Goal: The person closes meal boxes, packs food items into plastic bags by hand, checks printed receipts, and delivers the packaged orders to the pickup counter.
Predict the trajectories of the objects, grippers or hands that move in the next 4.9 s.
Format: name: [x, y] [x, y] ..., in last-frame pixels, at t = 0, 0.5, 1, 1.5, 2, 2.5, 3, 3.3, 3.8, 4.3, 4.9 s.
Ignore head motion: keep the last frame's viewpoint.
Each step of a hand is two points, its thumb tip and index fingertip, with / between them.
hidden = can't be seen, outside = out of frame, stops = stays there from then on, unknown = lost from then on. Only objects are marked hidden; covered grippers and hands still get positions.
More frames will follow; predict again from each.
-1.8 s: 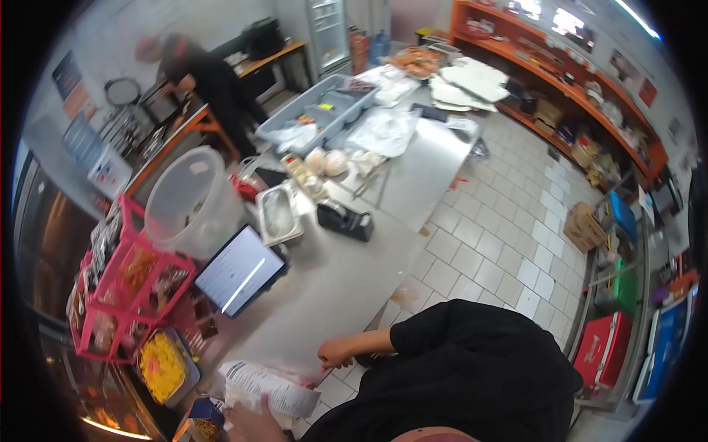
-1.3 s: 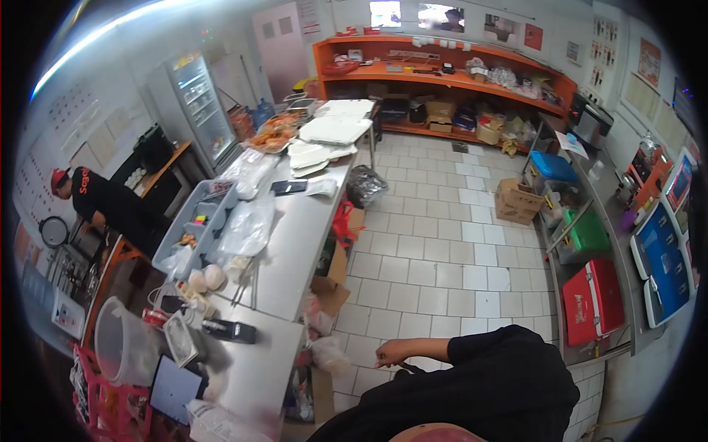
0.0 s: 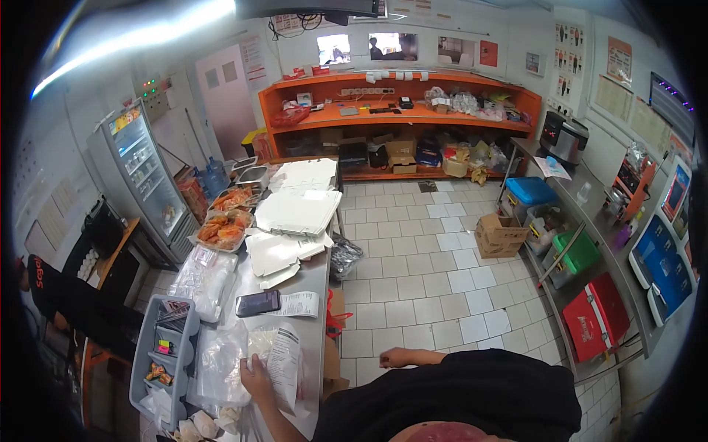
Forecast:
clear bag with red meal box and receipt: [277, 362] [279, 363] [278, 366] [276, 363] [274, 361] [265, 350] [274, 353] [279, 351] [265, 357] [307, 204] [354, 121]
left hand: [253, 356]/[257, 361] [256, 358]/[259, 363] [255, 359]/[255, 364] [254, 355]/[244, 358] [236, 351]/[240, 358] [244, 362]/[236, 370] [288, 393]/[281, 401] [254, 352]/[246, 365] [227, 358]/[217, 366] [289, 202]/[286, 206] [340, 115]/[340, 116]
right hand: [380, 368]/[384, 365] [431, 369]/[435, 367] [444, 387]/[446, 383] [421, 379]/[424, 377] [414, 364]/[416, 363] [428, 317]/[432, 318] [438, 317]/[440, 319] [444, 309]/[445, 312] [462, 296]/[463, 300] [392, 221]/[392, 226] [436, 155]/[437, 159]

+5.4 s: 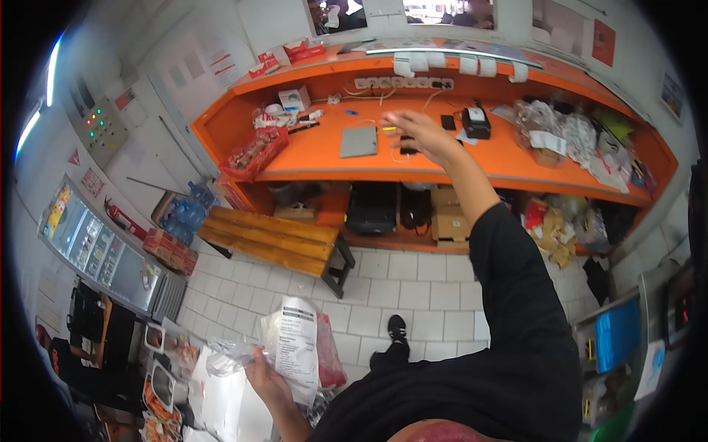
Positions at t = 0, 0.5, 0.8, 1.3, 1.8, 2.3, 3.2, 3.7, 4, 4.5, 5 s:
clear bag with red meal box and receipt: [299, 348] [314, 164] [325, 115] [321, 102] [328, 46] [347, 44] [357, 27] hidden hidden hidden hidden
white order receipt: hidden hidden [345, 15] [348, 26] [395, 36] [404, 51] [397, 64] [439, 101] [461, 126] [462, 116] [462, 106]
left hand: [255, 350]/[258, 346] [284, 169]/[282, 170] [295, 114]/[295, 116] [298, 86]/[291, 92] [312, 23]/[313, 23] [338, 22]/[337, 24] [394, 61]/[401, 57] [437, 106]/[437, 103] [463, 128]/[460, 132] [472, 133]/[473, 133] [470, 109]/[469, 114]
right hand: [394, 115]/[387, 119] [350, 25]/[348, 32] [348, 18]/[349, 20] [355, 17]/[359, 14] [400, 39]/[401, 29] [412, 57]/[415, 50] [409, 71]/[407, 68] [452, 111]/[449, 110] [479, 114]/[485, 108] [478, 118]/[478, 116] [477, 127]/[477, 130]

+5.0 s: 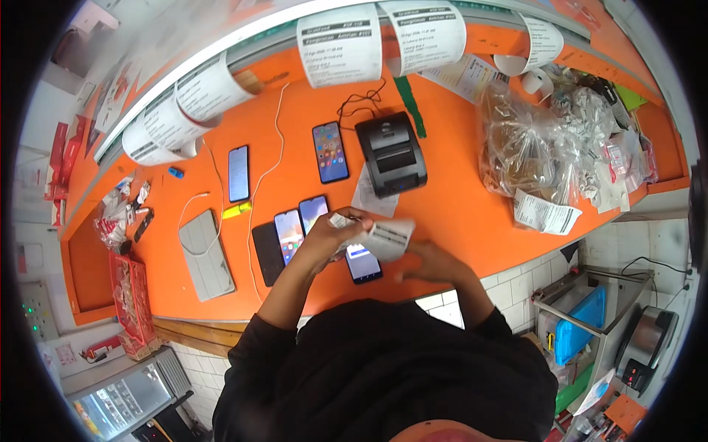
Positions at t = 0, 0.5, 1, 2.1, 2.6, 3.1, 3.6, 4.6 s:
white order receipt: [341, 221] [262, 269] [271, 312] [150, 251] [155, 272] [214, 406] outside hidden
long printed receipt: [385, 238] [296, 276] [255, 336] [111, 193] [115, 219] [96, 317] hidden hidden
printed receipt with QR code: hidden hidden hidden [164, 271] [176, 288] [204, 400] outside outside
left hand: [366, 221]/[365, 219] [281, 269]/[280, 262] [270, 320]/[271, 314] [146, 233]/[158, 232] [157, 254]/[167, 253] [192, 405]/[187, 402] outside outside
right hand: [391, 264]/[391, 251] [334, 291]/[342, 273] [275, 320]/[280, 312] [100, 159]/[93, 148] [110, 173]/[104, 170] [148, 353]/[131, 339] outside outside

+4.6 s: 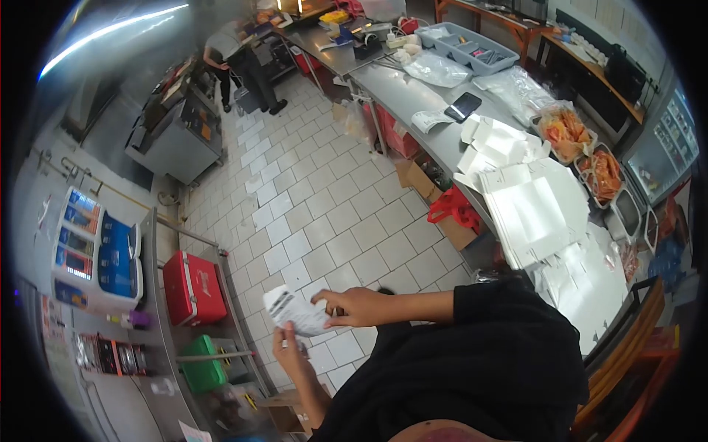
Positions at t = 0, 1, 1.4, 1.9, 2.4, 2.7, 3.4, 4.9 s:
printed receipt with QR code: [297, 311] [436, 110] [432, 110] [434, 110] [431, 101] [431, 101] [431, 101] hidden
dark smartphone: [462, 107] [458, 90] [459, 94] [462, 98] [456, 106] [456, 106] [456, 106] hidden
left hand: [288, 320]/[291, 322] [427, 119]/[435, 107] [421, 120]/[432, 108] [419, 121]/[434, 109] [413, 85]/[420, 87] [341, 61]/[363, 68] [305, 44]/[308, 47] [315, 57]/[321, 52]
right hand: [330, 319]/[324, 309] [445, 114]/[460, 107] [443, 109]/[469, 101] [445, 107]/[473, 102] [416, 92]/[433, 78] [353, 66]/[356, 65] [354, 37]/[355, 35] [321, 55]/[321, 52]

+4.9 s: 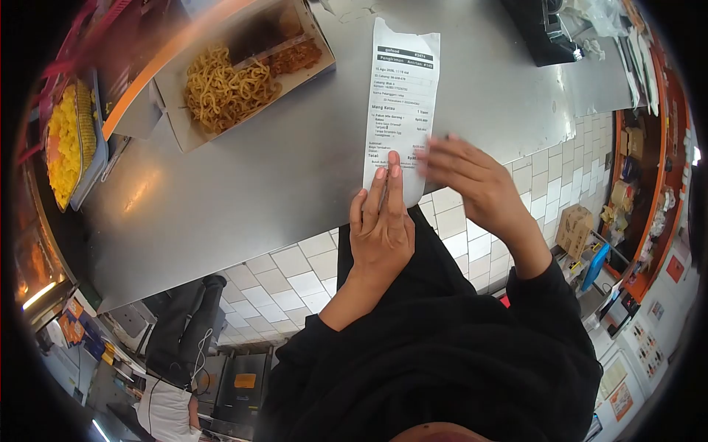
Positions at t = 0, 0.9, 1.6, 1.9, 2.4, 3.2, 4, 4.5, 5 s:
orange Mang Katsu meal box: [238, 72] [238, 72] [238, 72] [238, 72] [241, 81] [274, 166] [283, 165] [297, 159] [340, 138]
Mang Katsu order receipt: [400, 110] [403, 119] [433, 79] [408, 74] [408, 74] [408, 74] [326, 23] [446, 53] [467, 68]
left hand: [399, 207]/[395, 173] [406, 205]/[407, 171] [390, 172]/[374, 128] [138, 136]/[102, 139] [137, 153]/[133, 128] [241, 244]/[220, 218] [290, 235]/[233, 205] [332, 212]/[277, 177] [380, 189]/[339, 154]
right hand: [464, 177]/[445, 177] [432, 142]/[426, 124] [458, 82]/[457, 51] [409, 14]/outside outside [355, 200]/[320, 167] [319, 39]/outside [482, 58]/[479, 15] [575, 50]/[590, 46]

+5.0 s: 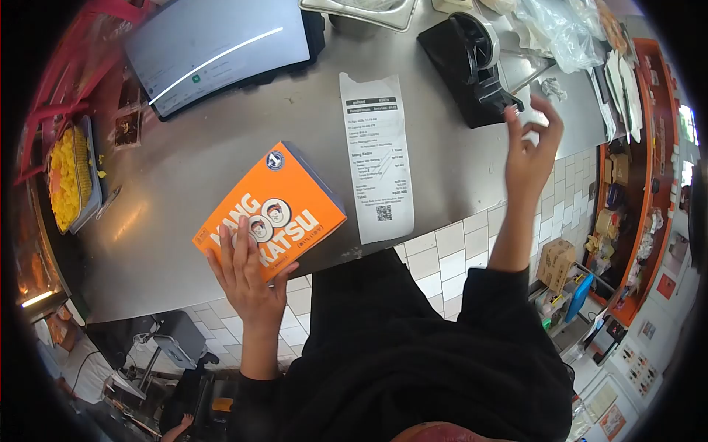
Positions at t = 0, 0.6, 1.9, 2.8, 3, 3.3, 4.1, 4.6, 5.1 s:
clear empty plastic bag: hidden hidden [560, 27] hidden [665, 141] [657, 184] [526, 363] [327, 346] [292, 393]
left hand: [294, 262]/[255, 238] [285, 258]/[253, 234] [613, 160]/[622, 146] [595, 69]/[585, 34] unknown
right hand: [502, 110]/[525, 100] [516, 138]/[508, 138] [577, 52]/[577, 47] unknown

